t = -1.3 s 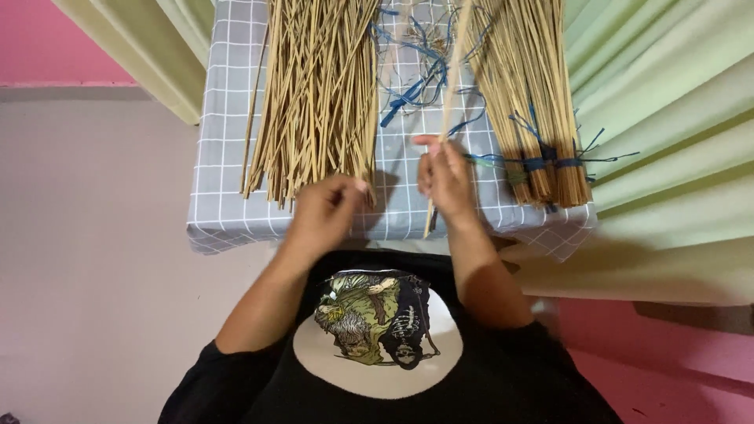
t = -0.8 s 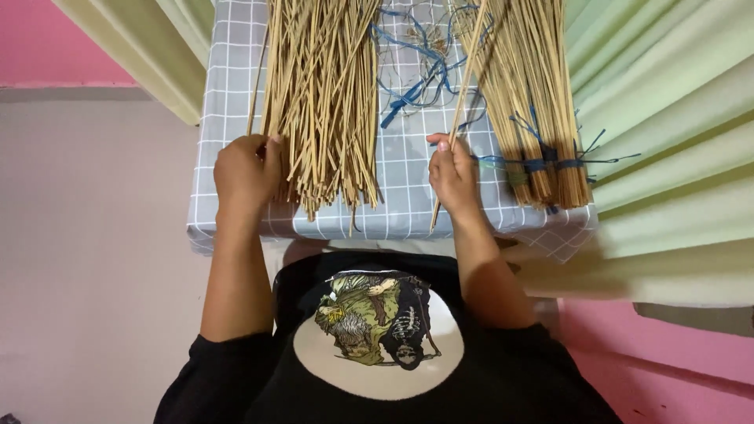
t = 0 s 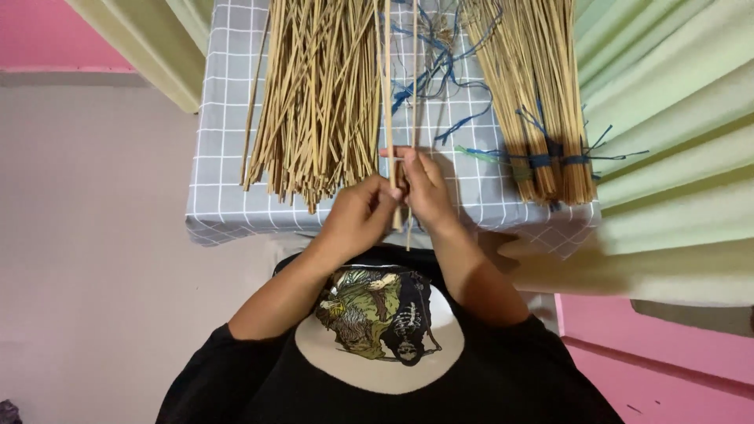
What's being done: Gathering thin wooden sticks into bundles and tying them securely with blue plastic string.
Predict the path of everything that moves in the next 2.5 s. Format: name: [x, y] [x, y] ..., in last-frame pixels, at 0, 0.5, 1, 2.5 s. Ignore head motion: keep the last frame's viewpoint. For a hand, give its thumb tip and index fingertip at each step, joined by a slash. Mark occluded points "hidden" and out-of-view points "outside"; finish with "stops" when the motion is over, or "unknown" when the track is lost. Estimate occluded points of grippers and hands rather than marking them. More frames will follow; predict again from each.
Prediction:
single thin wooden stick: [254, 90] [254, 90] [257, 72] [269, 82]
left hand: [393, 199]/[395, 200] [239, 133]/[242, 147] [243, 135]/[247, 142] [274, 146]/[268, 125]
right hand: [415, 149]/[388, 150] [386, 67]/[379, 54] [393, 106]/[397, 76] [391, 156]/[406, 116]

